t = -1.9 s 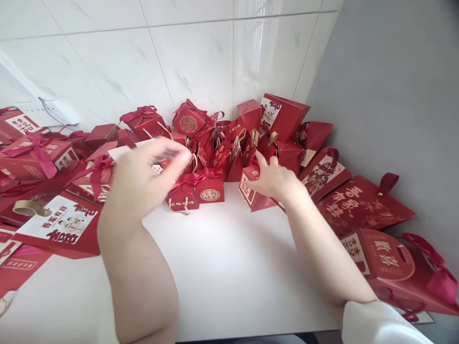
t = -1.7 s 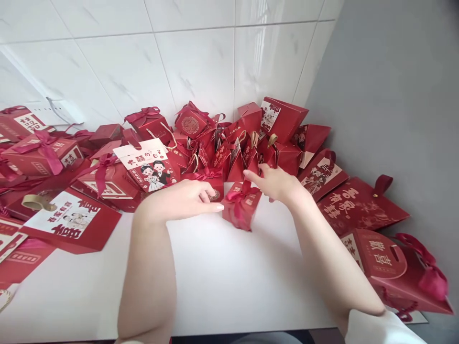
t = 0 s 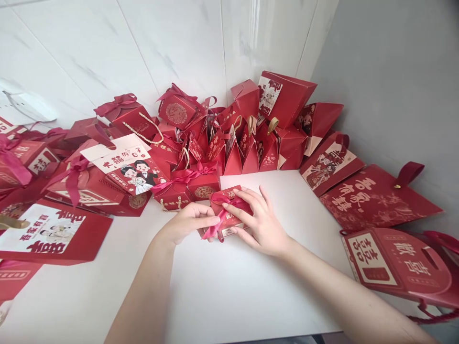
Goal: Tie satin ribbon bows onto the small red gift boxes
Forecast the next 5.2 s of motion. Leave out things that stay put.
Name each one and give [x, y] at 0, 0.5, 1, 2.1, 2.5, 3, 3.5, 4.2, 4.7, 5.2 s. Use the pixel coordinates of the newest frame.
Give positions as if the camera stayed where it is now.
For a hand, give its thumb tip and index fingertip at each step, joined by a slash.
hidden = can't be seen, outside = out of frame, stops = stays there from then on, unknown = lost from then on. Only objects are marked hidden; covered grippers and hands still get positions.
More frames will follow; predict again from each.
small red gift box with satin ribbon bow: [228, 211] [232, 212] [232, 213] [228, 221] [227, 221] [230, 231] [229, 231] [229, 233] [232, 233] [233, 234]
left hand: [222, 219]/[214, 231] [221, 219]/[214, 229] [219, 221]/[210, 227] [225, 212]/[224, 213] [224, 214]/[224, 215] [230, 229]/[227, 216] [203, 203]/[193, 218] [218, 234]/[203, 242] [222, 213]/[218, 210] [234, 227]/[232, 228]
right hand: [233, 227]/[225, 206] [234, 225]/[229, 204] [234, 224]/[229, 206] [244, 222]/[257, 227] [244, 223]/[258, 228] [256, 224]/[268, 239] [256, 211]/[255, 212] [239, 243]/[228, 230] [264, 197]/[263, 211] [250, 236]/[269, 242]

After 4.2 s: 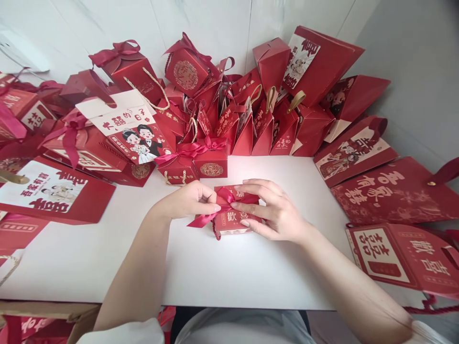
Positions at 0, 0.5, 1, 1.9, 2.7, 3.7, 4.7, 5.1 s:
left hand: [221, 210]/[206, 216] [229, 189]/[224, 186] [239, 206]/[237, 206] [234, 195]/[229, 196] [237, 190]/[227, 208] [230, 199]/[224, 214] [224, 195]/[222, 212] [224, 188]/[233, 195]
right hand: [244, 221]/[234, 207] [278, 177]/[272, 192] [257, 215]/[274, 224] [265, 179]/[254, 187] [257, 187]/[258, 207] [253, 199]/[264, 215] [255, 198]/[263, 214] [254, 195]/[257, 212]

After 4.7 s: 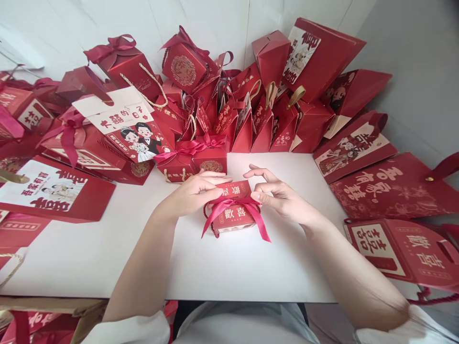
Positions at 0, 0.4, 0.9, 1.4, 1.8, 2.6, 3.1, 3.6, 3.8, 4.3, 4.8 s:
small red gift box with satin ribbon bow: [234, 207] [232, 206] [233, 206] [235, 212] [233, 203] [231, 198] [229, 199] stops
left hand: [223, 192]/[221, 210] [223, 186]/[232, 192] [239, 197]/[234, 197] [240, 208]/[237, 208] [234, 193]/[232, 190] [226, 192]/[226, 190] [220, 193]/[229, 188] [235, 196]/[232, 193] [229, 193]/[233, 192] [231, 193]/[234, 192] [237, 195]/[235, 193]
right hand: [254, 195]/[262, 211] [252, 192]/[256, 209] [260, 182]/[251, 203] [258, 170]/[239, 177] [258, 167]/[244, 180] [209, 239]/[204, 226] [228, 218]/[214, 209] [218, 230]/[226, 210] [238, 214]/[232, 216] [237, 224]/[227, 230] [240, 224]/[234, 230]

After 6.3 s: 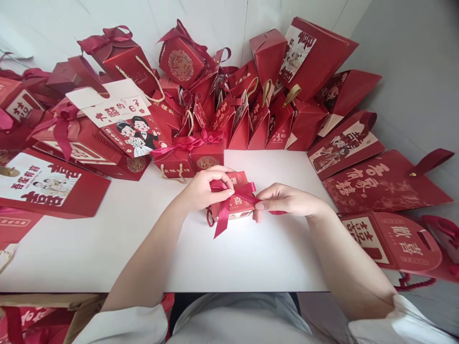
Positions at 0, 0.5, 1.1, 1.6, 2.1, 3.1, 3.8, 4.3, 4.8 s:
small red gift box with satin ribbon bow: [232, 197] [231, 197] [230, 198] [234, 203] [237, 208] [234, 200] [234, 200] [236, 204] [236, 204]
left hand: [233, 193]/[232, 192] [221, 176]/[217, 181] [227, 179]/[218, 190] [241, 201]/[237, 200] [243, 206]/[238, 206] [223, 190]/[225, 185] [228, 188]/[230, 185] [230, 197]/[235, 184] [222, 190]/[228, 178]
right hand: [256, 209]/[257, 222] [260, 175]/[253, 178] [250, 185]/[256, 199] [255, 176]/[254, 196] [255, 167]/[254, 194] [254, 188]/[246, 173] [248, 182]/[241, 179] stops

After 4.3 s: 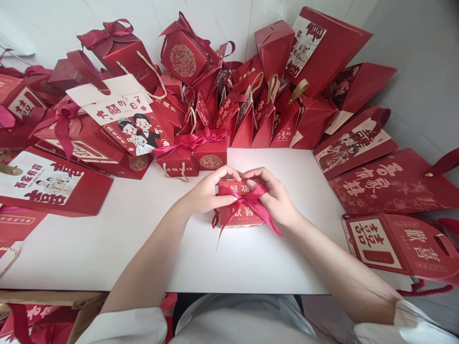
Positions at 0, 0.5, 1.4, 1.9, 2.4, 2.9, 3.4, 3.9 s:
left hand: [234, 197]/[239, 183] [226, 189]/[232, 177] [239, 197]/[236, 191] [241, 192]/[239, 190] [232, 191]/[234, 189] [242, 194]/[238, 197] [242, 198]/[239, 199] [232, 199]/[236, 181]

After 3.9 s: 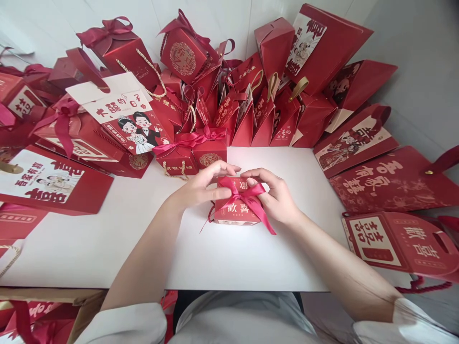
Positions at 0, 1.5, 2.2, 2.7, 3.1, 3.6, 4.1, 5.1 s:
small red gift box with satin ribbon bow: [237, 202] [245, 168] [248, 164] [251, 164] [253, 162] [251, 164] [247, 169] [254, 165]
left hand: [232, 197]/[235, 179] [215, 179]/[226, 142] [233, 174]/[231, 175] [239, 174]/[231, 192] [234, 180]/[230, 189] [220, 177]/[218, 178] [233, 177]/[221, 141] [242, 188]/[235, 156]
right hand: [249, 181]/[242, 179] [249, 190]/[268, 143] [251, 185]/[271, 142] [251, 183]/[275, 143] [253, 182]/[282, 141] [252, 185]/[284, 142] [245, 192]/[273, 148] [258, 185]/[276, 144]

